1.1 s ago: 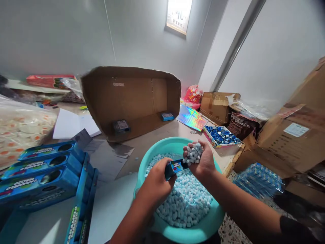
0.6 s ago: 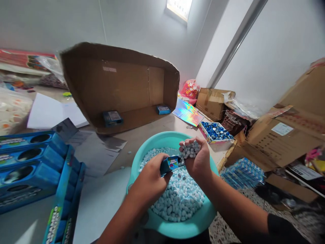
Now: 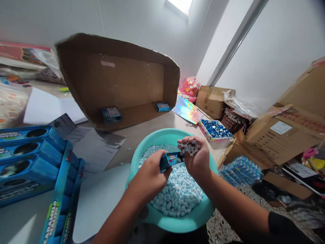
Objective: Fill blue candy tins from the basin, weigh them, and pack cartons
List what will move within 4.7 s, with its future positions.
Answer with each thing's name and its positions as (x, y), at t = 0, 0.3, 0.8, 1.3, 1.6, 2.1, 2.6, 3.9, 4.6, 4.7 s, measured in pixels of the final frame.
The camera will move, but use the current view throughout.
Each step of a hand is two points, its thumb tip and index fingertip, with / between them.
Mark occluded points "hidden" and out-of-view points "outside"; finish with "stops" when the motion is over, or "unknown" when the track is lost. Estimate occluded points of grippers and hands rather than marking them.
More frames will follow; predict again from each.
blue candy tin: (172, 161) (172, 160) (172, 161) (172, 161) (170, 161) (166, 159) (167, 160) (153, 152) stops
handful of pale blue candies: (189, 148) (189, 150) (183, 151) hidden hidden hidden hidden hidden hidden hidden
handful of pale blue candies: hidden hidden hidden hidden hidden hidden hidden hidden (167, 172) (174, 170)
left hand: (170, 167)/(172, 158) (171, 169)/(171, 160) (171, 169)/(172, 160) (171, 169)/(172, 159) (171, 168)/(172, 160) (170, 165)/(167, 155) (170, 167)/(168, 157) (160, 155)/(148, 147) (156, 157)/(149, 148) (156, 158)/(149, 147)
right hand: (194, 139)/(191, 142) (193, 141)/(187, 142) (192, 141)/(186, 143) (192, 141)/(184, 140) (191, 141)/(177, 136) (182, 149)/(178, 146) (179, 154)/(176, 150) (149, 176)/(144, 175) (167, 156)/(158, 166) (176, 154)/(170, 159)

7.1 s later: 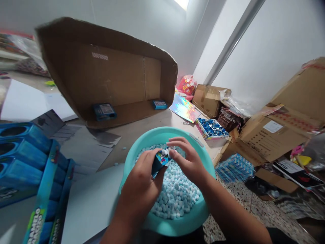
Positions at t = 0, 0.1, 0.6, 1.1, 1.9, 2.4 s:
right hand: (169, 151)/(166, 146) (170, 151)/(167, 148) (173, 152)/(170, 155) (172, 152)/(168, 156) (173, 154)/(168, 157) (172, 150)/(168, 138)

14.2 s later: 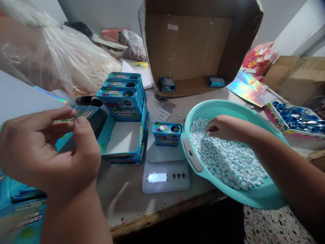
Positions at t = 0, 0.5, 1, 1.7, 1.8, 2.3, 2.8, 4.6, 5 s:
blue candy tin: (167, 134) (167, 134) (167, 134) (160, 127) (138, 118) (103, 118) (109, 115) (123, 116) (123, 116)
blue candy tin: (167, 85) (167, 85) (167, 85) (167, 85) (167, 85) (167, 85) (167, 85) (165, 84) (196, 121)
right hand: (210, 134)/(206, 135) (211, 132)/(206, 133) (209, 135)/(204, 133) (164, 130)/(151, 114) (144, 124)/(123, 94) (98, 119)/(70, 93) (96, 114)/(91, 101) (163, 86)/(165, 84) (217, 128)/(207, 106)

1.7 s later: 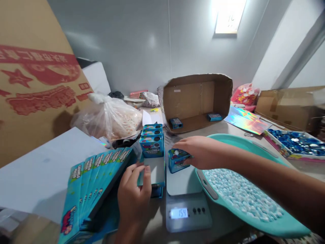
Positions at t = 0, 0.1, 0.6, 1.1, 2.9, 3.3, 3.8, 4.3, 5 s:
blue candy tin: (179, 160) (168, 155) (145, 157) (147, 154) (154, 152) stops
blue candy tin: (176, 123) (176, 123) (176, 123) (176, 123) (175, 124) (205, 152) (212, 151) (212, 149) (216, 157)
handful of pale blue candies: hidden hidden hidden hidden hidden hidden hidden (220, 180) (247, 153)
left hand: (147, 169)/(147, 168) (143, 170)/(141, 166) (140, 172)/(137, 161) (144, 172)/(138, 155) unknown
right hand: (184, 161)/(173, 150) (174, 158)/(162, 142) (147, 157)/(135, 144) (146, 154)/(143, 147) (175, 127)/(176, 124) (221, 157)/(211, 140) (221, 182)/(212, 157) (220, 195)/(209, 173) (237, 160)/(240, 158)

